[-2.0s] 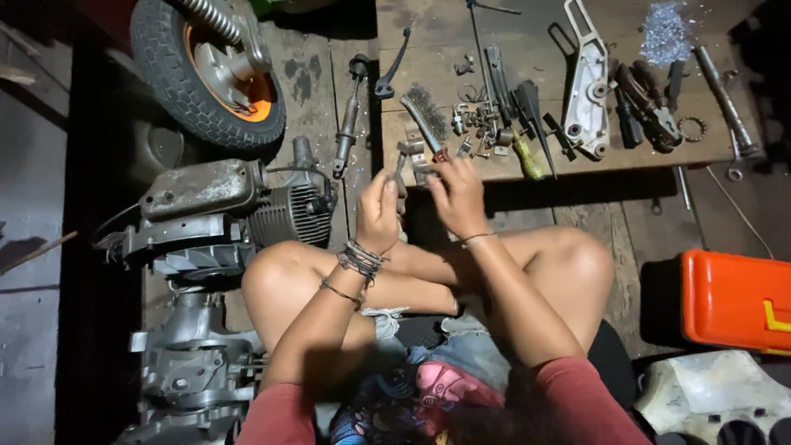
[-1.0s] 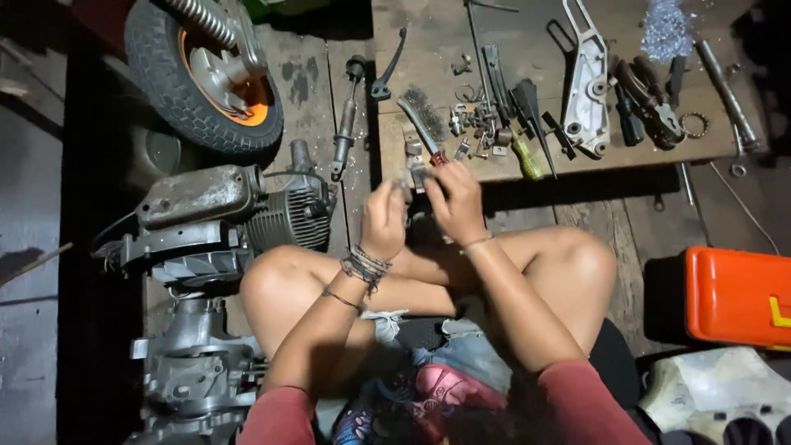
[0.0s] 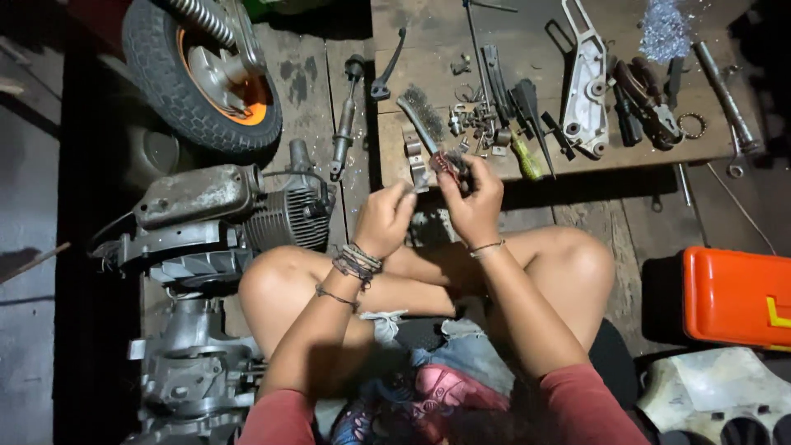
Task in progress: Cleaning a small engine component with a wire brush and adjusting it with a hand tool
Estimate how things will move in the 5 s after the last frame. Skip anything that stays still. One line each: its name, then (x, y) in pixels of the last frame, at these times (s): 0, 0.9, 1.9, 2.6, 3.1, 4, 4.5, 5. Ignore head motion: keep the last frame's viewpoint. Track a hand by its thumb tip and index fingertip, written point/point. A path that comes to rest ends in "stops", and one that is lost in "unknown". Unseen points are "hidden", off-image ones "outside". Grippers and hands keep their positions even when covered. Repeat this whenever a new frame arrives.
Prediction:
steel bolt: (417, 189) (423, 181) (409, 195) (418, 181) (419, 185) (415, 174) (415, 180) (405, 172)
small gray sandpaper scrap: (459, 169) (432, 175) hidden (435, 174) (428, 180) (448, 169) (427, 167) (457, 160)
left hand: (411, 196)/(409, 204) (408, 191)/(418, 204) (395, 190)/(407, 200) (415, 193)/(430, 197) (406, 192)/(421, 204) (408, 185)/(414, 205) (407, 192)/(419, 202) (400, 186)/(408, 198)
right hand: (441, 173)/(452, 163) (433, 185)/(428, 190) (439, 181)/(438, 187) (444, 178)/(439, 180) (430, 186)/(432, 189) (451, 175)/(447, 180) (434, 173)/(438, 177) (460, 164)/(462, 174)

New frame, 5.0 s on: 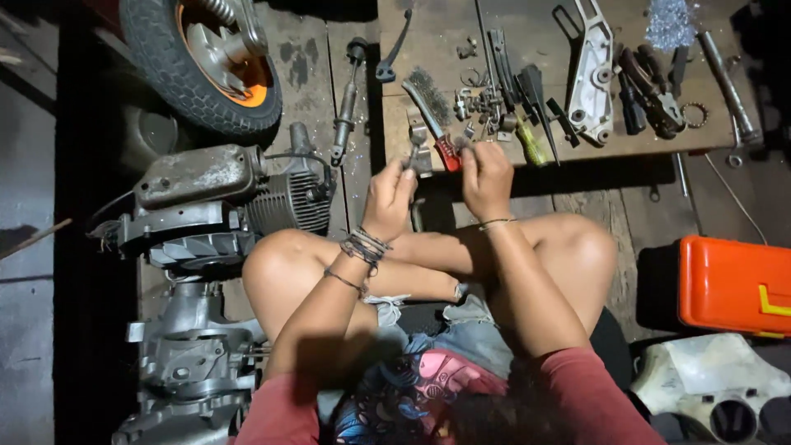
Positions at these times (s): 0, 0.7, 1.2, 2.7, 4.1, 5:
steel bolt: (412, 157) (401, 149) (401, 149) (399, 143) (457, 170) (368, 128)
red-handled wire brush: (433, 122) (433, 122) (433, 122) (433, 119) (512, 105) (418, 137)
small gray sandpaper scrap: (462, 146) (509, 129) hidden hidden hidden hidden
left hand: (407, 170)/(414, 183) (398, 166)/(408, 168) (397, 165)/(408, 166) (405, 163)/(408, 156) (454, 187)/(449, 164) (350, 146)/(367, 161)
right hand: (466, 150)/(467, 160) (508, 141)/(519, 130) (499, 142)/(501, 129) (442, 155)/(452, 132) (474, 144)/(482, 135) (435, 183)/(442, 170)

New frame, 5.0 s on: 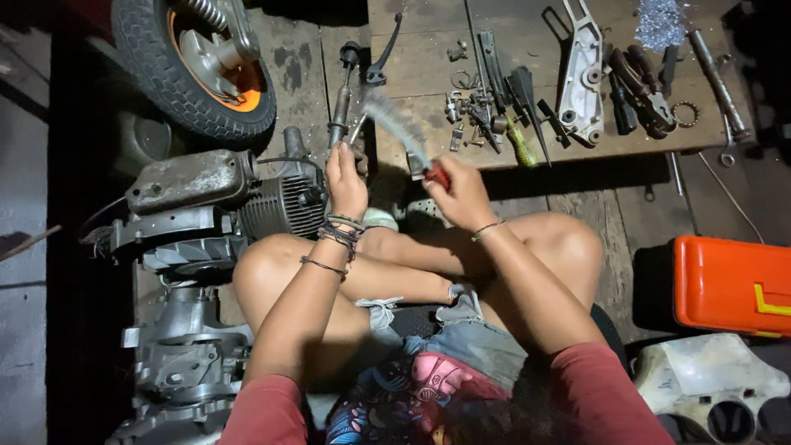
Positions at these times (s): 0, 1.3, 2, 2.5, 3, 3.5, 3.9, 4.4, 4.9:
steel bolt: (356, 130) (424, 159) (380, 149) hidden hidden hidden hidden hidden hidden
red-handled wire brush: (405, 138) (470, 102) (403, 133) (386, 136) (382, 143) (391, 146) stops
left hand: (338, 148)/(355, 162) (401, 168)/(403, 176) (366, 152)/(375, 167) (354, 151)/(365, 153) (357, 153)/(352, 150) (353, 154)/(347, 155) (370, 169)/(377, 173) (365, 168)/(364, 160) (353, 157)/(365, 164)
right hand: (424, 183)/(431, 170) (446, 147)/(448, 152) (411, 179)/(422, 180) (410, 184)/(411, 169) (410, 184)/(411, 166) (415, 183)/(417, 167) (412, 182)/(415, 170) (412, 177)/(417, 168) (418, 182)/(420, 170)

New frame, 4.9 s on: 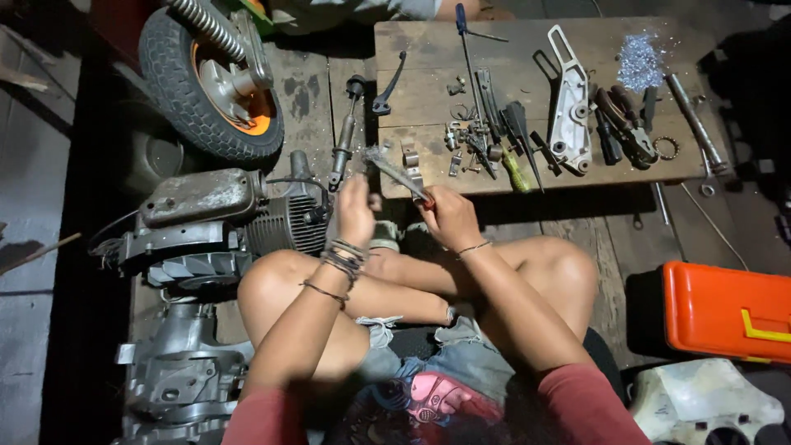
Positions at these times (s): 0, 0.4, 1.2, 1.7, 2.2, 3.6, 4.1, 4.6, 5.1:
steel bolt: hidden hidden (344, 163) (378, 163) (383, 175) (355, 161) (356, 160) (365, 168) hidden
red-handled wire brush: (398, 174) (396, 174) (390, 170) (449, 142) (411, 164) (405, 164) (408, 163) (404, 165) (403, 169)
left hand: (361, 181)/(372, 188) (380, 185)/(389, 190) (325, 170)/(344, 178) (357, 175)/(373, 188) (361, 176)/(373, 191) (338, 176)/(352, 180) (341, 174)/(352, 180) (351, 178)/(363, 182) (369, 185)/(374, 185)
right hand: (422, 206)/(425, 195) (417, 203)/(417, 193) (413, 204)/(419, 187) (458, 174)/(465, 170) (433, 196)/(441, 173) (436, 188)/(430, 168) (438, 188)/(432, 166) (434, 193)/(429, 165) (433, 194)/(432, 163)

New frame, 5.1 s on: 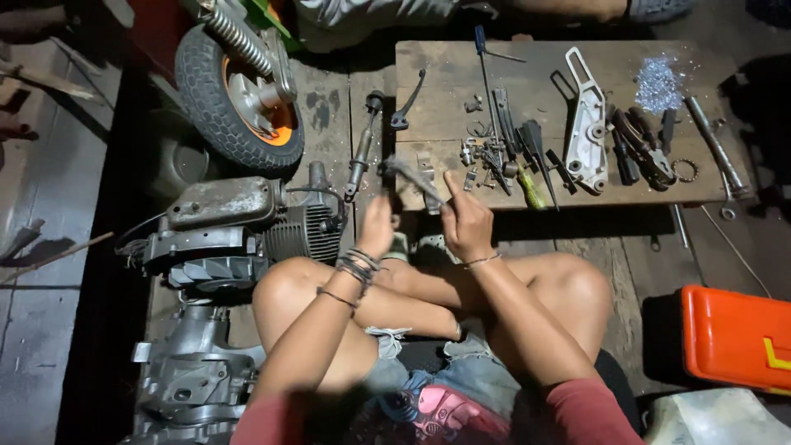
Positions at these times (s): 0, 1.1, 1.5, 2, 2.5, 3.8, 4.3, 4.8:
left hand: (383, 196)/(388, 196) (375, 196)/(390, 197) (387, 201)/(393, 199) (383, 209)/(386, 200) (385, 206)/(384, 191) (367, 194)/(376, 195) (360, 188)/(359, 185) (355, 186)/(367, 191)

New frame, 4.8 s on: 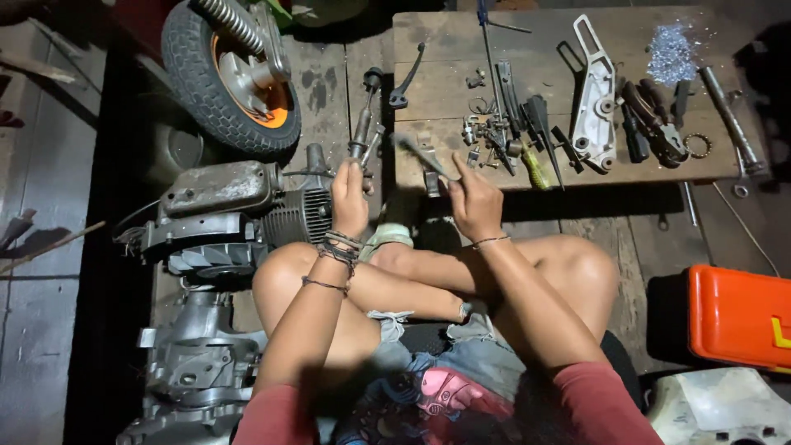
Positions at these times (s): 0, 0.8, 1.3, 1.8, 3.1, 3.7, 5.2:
steel bolt: (372, 146) (413, 178) (373, 151) (369, 156) (397, 159) (382, 150) (384, 154)
left hand: (352, 168)/(365, 172) (407, 187)/(408, 194) (368, 175)/(376, 177) (369, 178)/(377, 176) (396, 184)/(397, 182) (381, 179)/(382, 178) (380, 182)/(383, 180)
right hand: (455, 183)/(454, 155) (465, 181)/(463, 154) (453, 182)/(450, 165) (449, 181)/(448, 178) (454, 182)/(454, 195) (457, 184)/(463, 194) (451, 188)/(455, 200)

